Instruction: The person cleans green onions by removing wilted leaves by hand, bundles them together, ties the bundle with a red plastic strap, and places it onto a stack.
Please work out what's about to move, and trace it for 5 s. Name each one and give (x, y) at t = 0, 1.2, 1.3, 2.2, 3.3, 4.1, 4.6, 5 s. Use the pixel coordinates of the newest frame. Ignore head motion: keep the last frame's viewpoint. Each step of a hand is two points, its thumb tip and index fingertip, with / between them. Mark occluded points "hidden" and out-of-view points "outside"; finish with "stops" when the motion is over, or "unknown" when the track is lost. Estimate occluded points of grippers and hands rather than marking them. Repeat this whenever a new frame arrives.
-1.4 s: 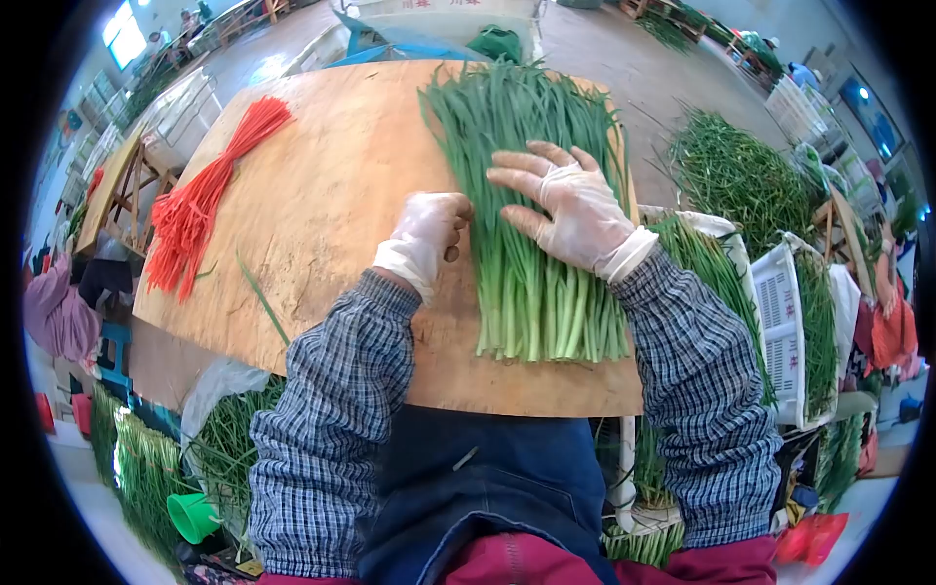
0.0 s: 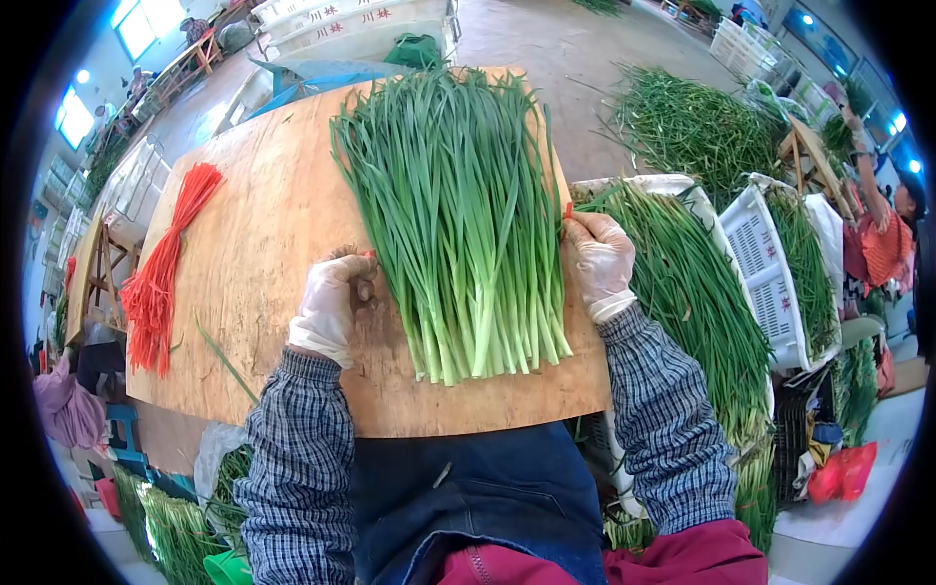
bundle of green onions: (461, 227) (426, 234) (426, 241) (414, 212) (390, 219) (428, 258) stops
red plastic strap: (566, 214) (453, 222) (462, 228) (333, 243) (343, 243) (530, 284) (540, 287) (544, 291)
left hand: (364, 259)/(368, 258) (361, 242)/(361, 241) (359, 245)/(359, 245) (347, 253)/(350, 253) (346, 255)/(347, 258) (328, 266)/(329, 265) (313, 280)/(318, 284) (311, 294)/(312, 295)
right hand: (569, 225)/(573, 216) (452, 239)/(455, 243) (461, 243)/(466, 246) (353, 261)/(357, 251) (340, 242)/(348, 239) (570, 259)/(567, 260) (543, 297)/(537, 302) (546, 304)/(541, 303)

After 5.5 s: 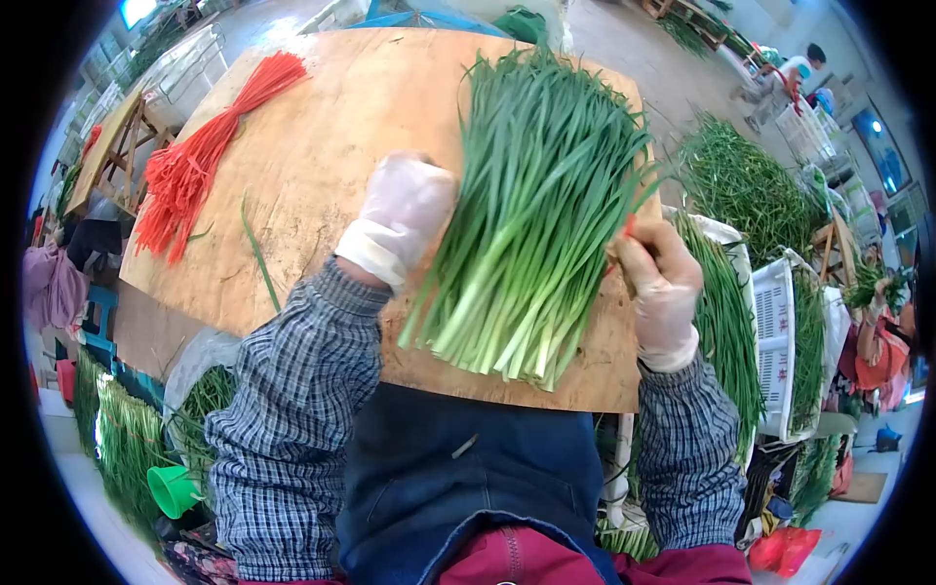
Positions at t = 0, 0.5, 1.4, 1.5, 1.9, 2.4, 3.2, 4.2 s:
bundle of green onions: (535, 219) (528, 171) (508, 173) (512, 172) (513, 179) (513, 179) (509, 178) (535, 200)
red plastic strap: (629, 227) (488, 173) (449, 210) (448, 222) (455, 230) (459, 232) (447, 227) (541, 233)
left hand: (444, 197)/(438, 192) (481, 200)/(468, 207) (459, 218)/(462, 220) (454, 226)/(458, 228) (444, 226)/(453, 226) (449, 223)/(457, 230) (443, 225)/(449, 223) (485, 202)/(493, 206)
right hand: (618, 242)/(619, 241) (492, 185)/(496, 184) (453, 213)/(458, 207) (456, 216)/(457, 210) (467, 223)/(469, 218) (472, 231)/(468, 223) (457, 232)/(460, 222) (629, 191)/(629, 202)

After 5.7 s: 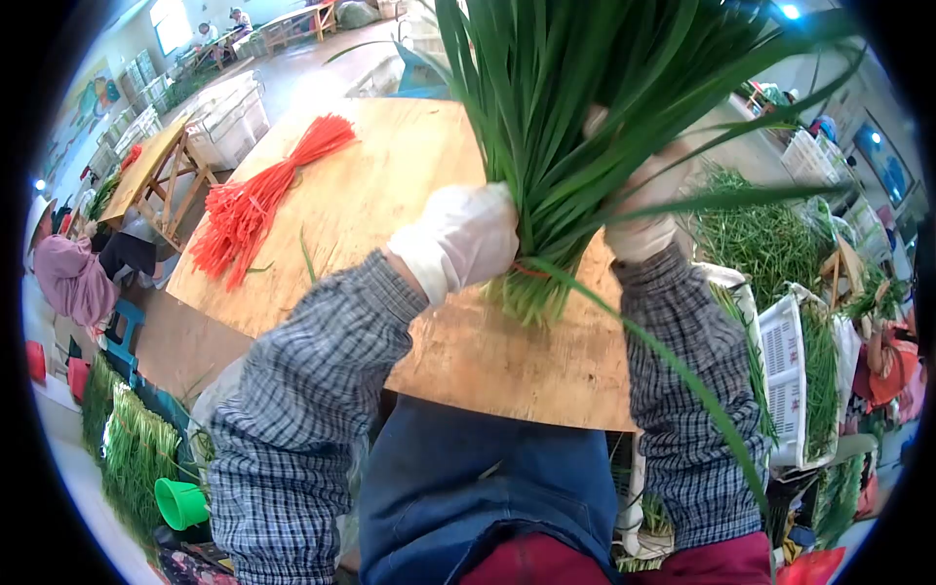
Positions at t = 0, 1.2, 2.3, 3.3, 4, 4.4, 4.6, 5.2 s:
bundle of green onions: (563, 154) (447, 251) (492, 290) (522, 248) (519, 271) (511, 278) (513, 270) (579, 221)
red plastic strap: (529, 271) (562, 315) (580, 313) (599, 289) (587, 318) (577, 321) (571, 323) (556, 328)
left hand: (505, 220)/(497, 208) (550, 320)/(555, 321) (541, 341)/(540, 343) (580, 301)/(582, 310) (567, 326)/(566, 337) (594, 286)/(595, 291) (608, 240)/(605, 243) (597, 308)/(602, 241)
right hand: (603, 124)/(607, 110) (522, 252)/(551, 208) (545, 328)/(599, 267) (597, 280)/(609, 231) (587, 287)/(603, 251) (573, 303)/(587, 268) (571, 306)/(586, 269) (715, 290)/(738, 265)

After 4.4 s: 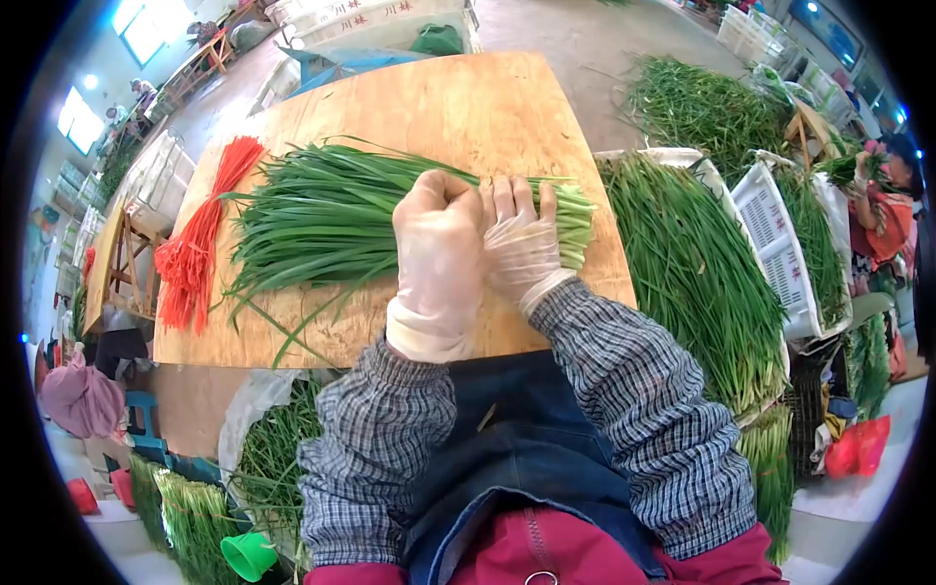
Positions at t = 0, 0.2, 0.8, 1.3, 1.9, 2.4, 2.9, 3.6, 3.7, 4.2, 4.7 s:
bundle of green onions: (388, 219) (381, 211) (439, 138) (554, 196) (836, 441) (788, 550) (725, 551) (698, 519) (688, 523) hidden hidden
red plastic strap: (476, 239) (472, 243) (460, 253) (653, 327) (827, 405) hidden (697, 532) (642, 521) (637, 523) hidden hidden
left hand: (471, 195)/(472, 200) (481, 144)/(479, 149) (508, 219)/(498, 151) (491, 216)/(521, 139) (849, 390)/(845, 315) (768, 440)/(770, 388) (673, 432)/(683, 398) (537, 407)/(534, 385) (449, 389)/(449, 380) (381, 405)/(380, 406) (406, 376)/(403, 379)
right hand: (489, 223)/(490, 183) (486, 227)/(488, 184) (642, 161)/(663, 129) (659, 272)/(672, 242) (834, 422)/(831, 329) unknown

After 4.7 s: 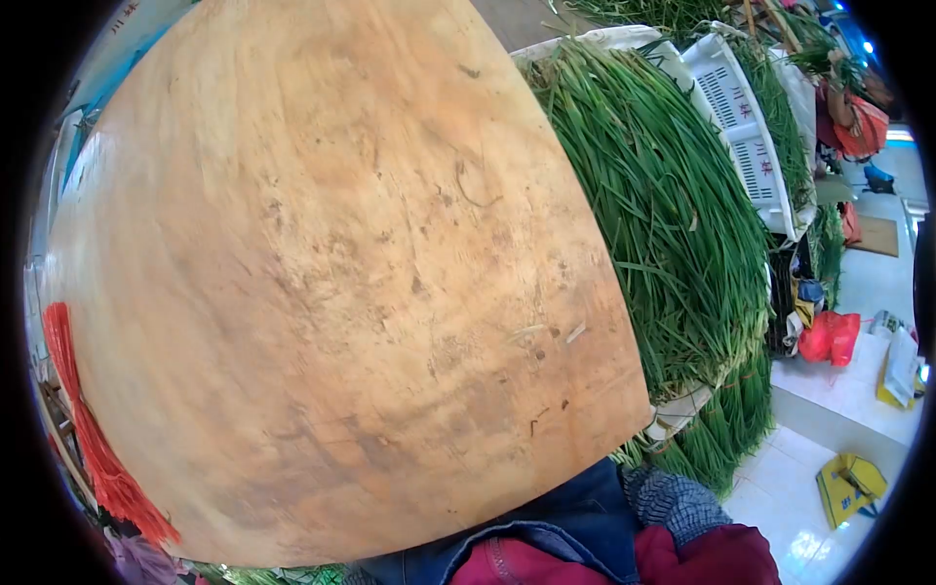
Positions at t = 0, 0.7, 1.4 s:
left hand: (362, 432)/(360, 431) (331, 546)/(330, 535) (167, 529)/(169, 530)
right hand: (574, 444)/(569, 439) (602, 447)/(593, 444) (667, 472)/(647, 440)

